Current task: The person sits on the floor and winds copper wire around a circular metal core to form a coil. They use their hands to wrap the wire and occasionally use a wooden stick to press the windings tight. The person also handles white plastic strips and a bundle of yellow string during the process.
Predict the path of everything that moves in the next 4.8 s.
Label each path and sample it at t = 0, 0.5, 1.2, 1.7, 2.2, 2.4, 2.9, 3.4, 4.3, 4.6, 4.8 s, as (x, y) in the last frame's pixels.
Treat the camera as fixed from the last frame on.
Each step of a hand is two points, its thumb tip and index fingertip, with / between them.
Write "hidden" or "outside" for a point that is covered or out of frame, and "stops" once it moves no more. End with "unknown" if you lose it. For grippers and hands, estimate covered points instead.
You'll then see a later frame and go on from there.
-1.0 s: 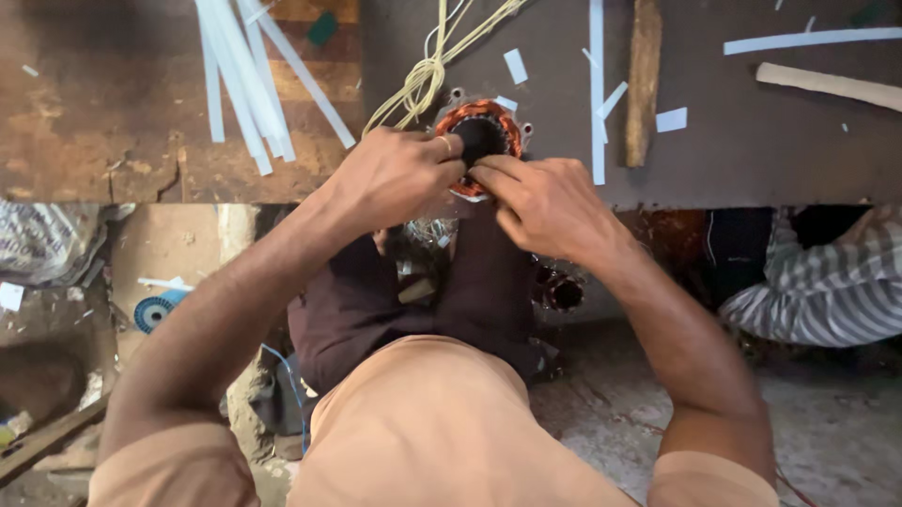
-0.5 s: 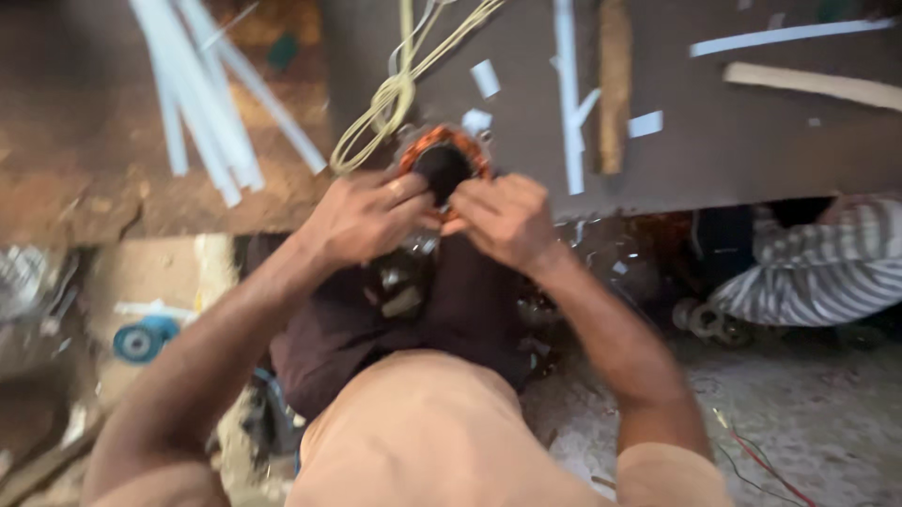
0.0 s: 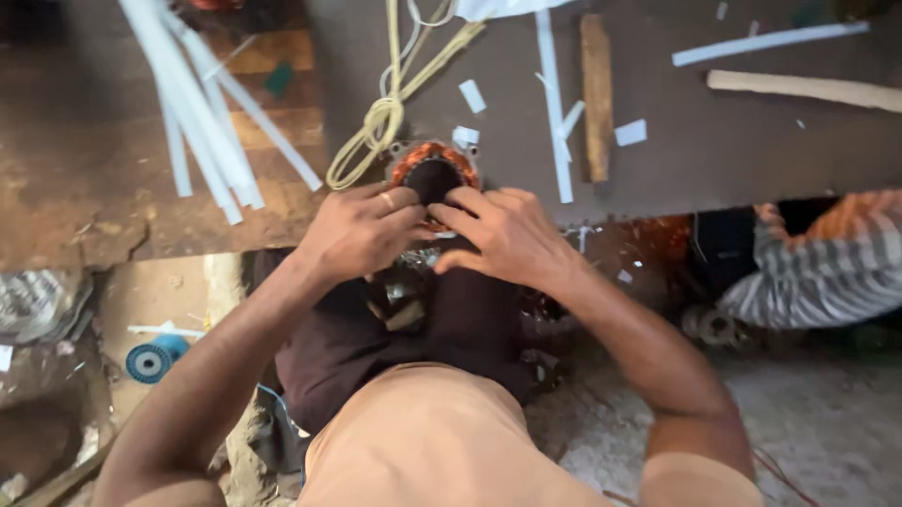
left hand: (428, 240)/(418, 222) (418, 240)/(416, 208) (432, 190)/(393, 165) (414, 162)/(383, 134) (454, 168)/(461, 150) (462, 168)/(465, 156) (463, 200)/(451, 180) (472, 235)/(472, 201) (461, 231)/(458, 215) (472, 231)/(462, 209) (466, 222)/(457, 216)
right hand: (444, 254)/(440, 219) (440, 246)/(440, 203) (467, 188)/(487, 170) (502, 164)/(508, 151) (474, 161)/(481, 144) (524, 144)/(536, 120) (534, 159)/(534, 151) (484, 215)/(489, 207) (501, 196)/(501, 185) (498, 217)/(512, 184) (478, 215)/(482, 201)

